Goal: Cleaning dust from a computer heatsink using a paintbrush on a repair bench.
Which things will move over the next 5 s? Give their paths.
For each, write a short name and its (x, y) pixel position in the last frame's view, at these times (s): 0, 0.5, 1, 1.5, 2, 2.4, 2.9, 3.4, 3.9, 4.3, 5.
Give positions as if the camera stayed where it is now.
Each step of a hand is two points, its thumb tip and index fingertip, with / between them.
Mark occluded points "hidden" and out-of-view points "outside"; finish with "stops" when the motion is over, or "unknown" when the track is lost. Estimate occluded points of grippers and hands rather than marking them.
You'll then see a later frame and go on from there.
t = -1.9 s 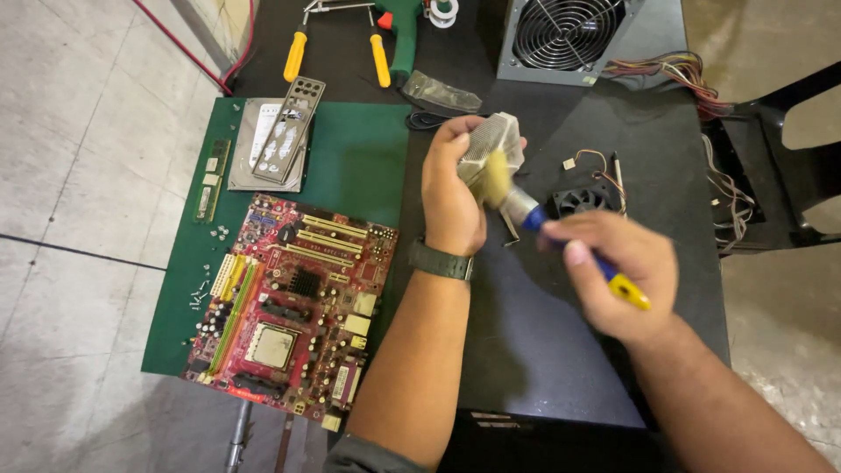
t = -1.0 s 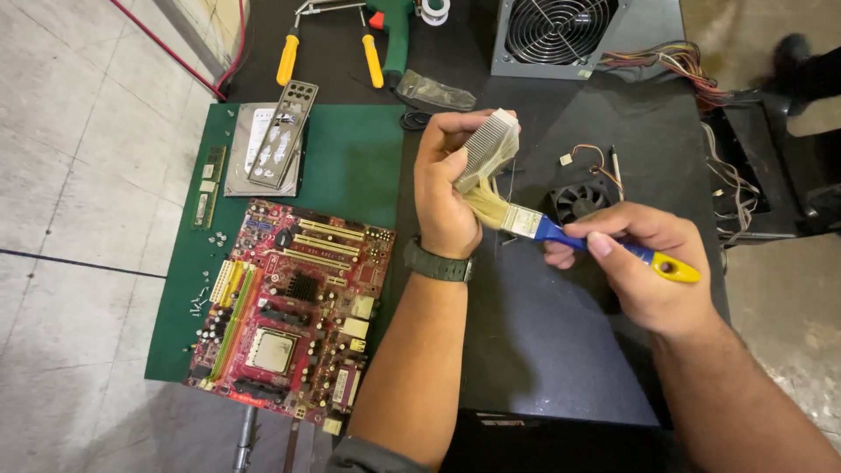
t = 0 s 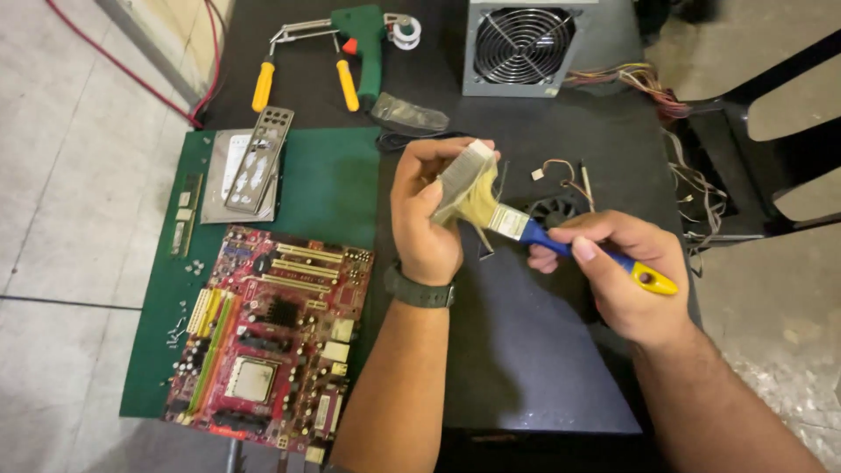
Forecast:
silver finned heatsink: (464, 181) (466, 184) (459, 186) (430, 187) (423, 220) (430, 216) (455, 242) (433, 208) (445, 239) (426, 201) (445, 170)
blue and yellow paintbrush: (559, 244) (602, 207) (580, 244) (566, 252) (554, 272) (554, 282) (587, 236) (566, 287) (585, 246) (536, 252) (571, 238)
left hand: (440, 186)/(465, 158) (444, 188)/(464, 155) (433, 187)/(458, 159) (371, 165)/(405, 178) (341, 167)/(408, 196) (349, 170)/(407, 199) (407, 152)/(460, 223) (346, 169)/(404, 199) (398, 149)/(448, 222) (361, 169)/(406, 176) (420, 139)/(454, 157)
right hand: (576, 243)/(557, 240) (628, 212)/(613, 204) (601, 247)/(577, 238) (579, 258)/(562, 247) (572, 281)/(550, 276) (571, 286)/(547, 277) (617, 232)/(590, 222) (591, 290)/(566, 273) (620, 229)/(594, 231) (561, 255)/(532, 243) (577, 241)/(566, 232)

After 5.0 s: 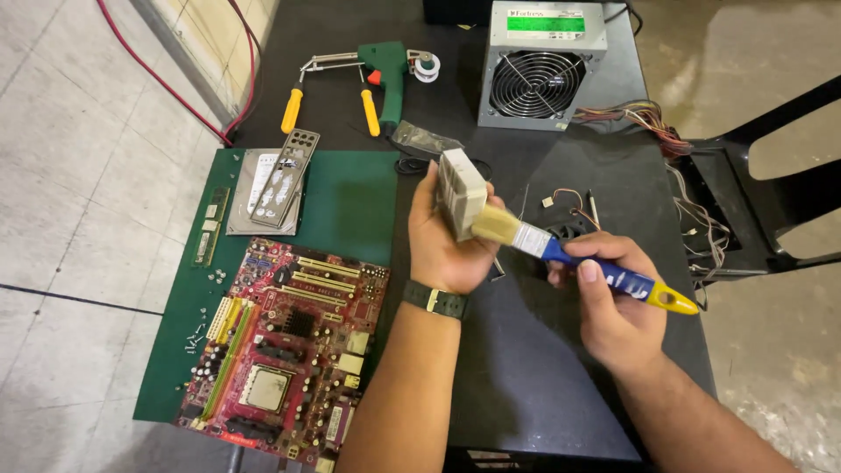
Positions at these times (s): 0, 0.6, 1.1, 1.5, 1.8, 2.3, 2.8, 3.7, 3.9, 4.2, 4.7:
silver finned heatsink: (461, 193) (474, 193) (482, 195) (482, 194) (479, 191) (478, 195) (478, 189) (486, 196) (498, 203) (479, 192) (484, 196)
blue and yellow paintbrush: (578, 260) (547, 286) (576, 269) (573, 272) (576, 262) (596, 243) (582, 240) (577, 250) (582, 249) (582, 258) (571, 269)
left hand: (439, 164)/(470, 181) (454, 171)/(456, 172) (460, 168)/(475, 169) (456, 168)/(468, 168) (446, 169)/(453, 163) (442, 177)/(461, 165) (450, 160)/(458, 159) (458, 170)/(464, 169) (486, 178)/(479, 158) (458, 172)/(461, 158) (450, 171)/(473, 166)
right hand: (585, 263)/(574, 254) (528, 291)/(522, 268) (566, 269)/(553, 252) (564, 269)/(551, 252) (566, 266)/(550, 246) (592, 242)/(580, 233) (572, 239)/(558, 224) (572, 250)/(562, 241) (574, 243)/(560, 234) (588, 266)/(567, 247) (568, 266)/(550, 255)

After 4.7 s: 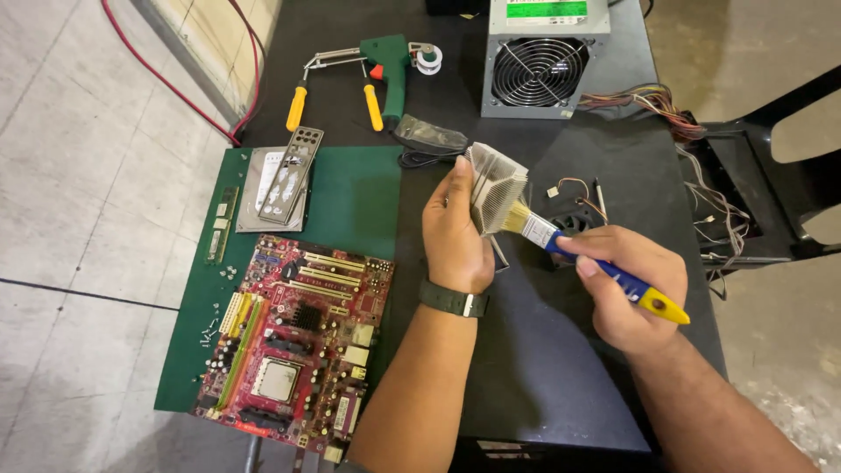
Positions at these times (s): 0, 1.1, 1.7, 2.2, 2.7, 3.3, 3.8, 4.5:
silver finned heatsink: (494, 188) (483, 181) (479, 184) (451, 169) (465, 172) (475, 175) (475, 187) (495, 228)
blue and yellow paintbrush: (583, 260) (573, 257) (578, 252) (585, 216) (590, 218) (574, 246) (591, 241) (639, 236)
left hand: (459, 163)/(483, 158) (460, 156)/(467, 155) (463, 159)/(465, 143) (428, 152)/(430, 145) (445, 156)/(443, 142) (459, 158)/(454, 144) (441, 156)/(466, 164) (468, 163)/(489, 205)
right hand: (581, 258)/(562, 246) (569, 255)/(549, 247) (565, 248)/(551, 239) (596, 236)/(572, 201) (614, 240)/(585, 206) (598, 259)/(563, 241) (625, 245)/(586, 230) (708, 221)/(644, 221)

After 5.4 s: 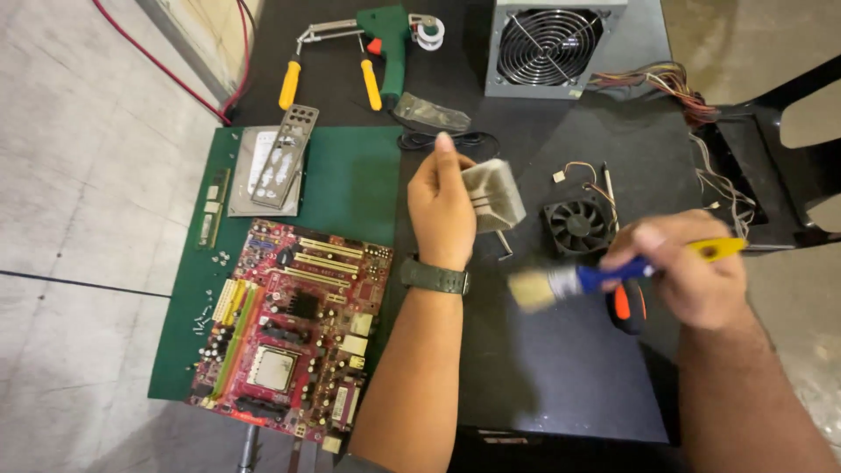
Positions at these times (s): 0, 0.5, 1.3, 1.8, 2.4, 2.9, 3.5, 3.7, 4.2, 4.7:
silver finned heatsink: (490, 197) (512, 170) (501, 165) (498, 162) (488, 160) (495, 145) (501, 144) (501, 145) (497, 145) (507, 149)
blue and yellow paintbrush: (622, 271) (656, 206) (632, 234) (674, 186) (608, 248) (638, 193) (686, 184) (596, 260) (674, 179) (595, 270)
left hand: (443, 141)/(474, 180) (494, 156)/(497, 142) (487, 153)/(481, 120) (487, 153)/(476, 115) (475, 150)/(464, 119) (489, 155)/(486, 135) (497, 155)/(475, 114) (498, 154)/(469, 114) (497, 155)/(474, 113) (492, 155)/(487, 132)
right hand: (640, 237)/(611, 262) (733, 184)/(663, 197) (699, 214)/(636, 229) (757, 193)/(686, 184) (668, 217)/(593, 242) (706, 203)/(640, 184) (743, 211)/(690, 183) (620, 236)/(574, 253) (729, 195)/(676, 176) (619, 243)/(580, 266)

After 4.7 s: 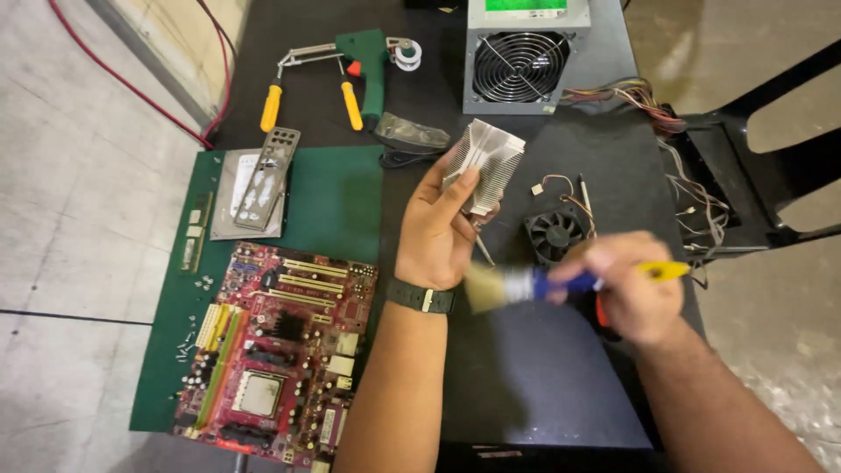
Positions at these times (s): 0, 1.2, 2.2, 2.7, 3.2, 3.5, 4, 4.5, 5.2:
silver finned heatsink: (484, 166) (486, 207) (492, 214) (483, 206) (504, 232) (504, 232) (494, 222) (482, 208) (469, 204)
blue and yellow paintbrush: (572, 281) (600, 242) (596, 248) (609, 247) (633, 238) (644, 243) (634, 232) (613, 246) (605, 220)
left hand: (469, 173)/(464, 150) (466, 167)/(510, 166) (469, 166)/(514, 195) (452, 166)/(492, 178) (511, 204)/(524, 212) (515, 205)/(529, 205) (486, 183)/(515, 194) (445, 162)/(500, 177) (432, 160)/(487, 178)
right hand: (592, 254)/(557, 277) (655, 234)/(599, 234) (632, 240)/(584, 241) (659, 239)/(611, 238) (684, 223)/(629, 227) (695, 222)/(636, 227) (680, 220)/(626, 225) (667, 211)/(613, 221) (670, 220)/(603, 209)

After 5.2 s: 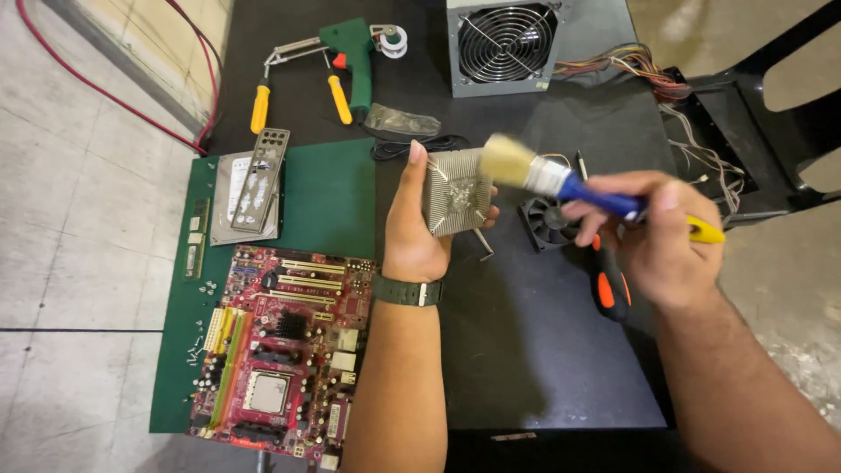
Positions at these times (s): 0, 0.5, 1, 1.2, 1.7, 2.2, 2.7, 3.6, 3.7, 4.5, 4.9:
silver finned heatsink: (459, 192) (465, 192) (471, 193) (479, 196) (469, 193) (449, 184) (438, 192) (435, 188) (439, 182) (536, 194) (582, 162)
blue and yellow paintbrush: (598, 198) (582, 229) (582, 255) (594, 196) (578, 257) (598, 250) (574, 277) (646, 127) (628, 144) (586, 122) (586, 122)
left hand: (416, 149)/(476, 164) (420, 148)/(475, 156) (430, 147)/(485, 166) (444, 151)/(494, 168) (431, 146)/(488, 167) (390, 152)/(476, 140) (376, 163)/(468, 143) (376, 159)/(461, 141) (383, 157)/(462, 141) (540, 170)/(558, 172) (545, 182)/(541, 157)
right hand: (664, 194)/(597, 187) (643, 209)/(575, 221) (616, 225)/(567, 249) (665, 214)/(595, 190) (607, 224)/(560, 250) (636, 213)/(583, 240) (617, 240)/(565, 268) (689, 125)/(652, 119) (662, 129)/(662, 140) (555, 219)/(542, 199) (599, 177)/(582, 164)

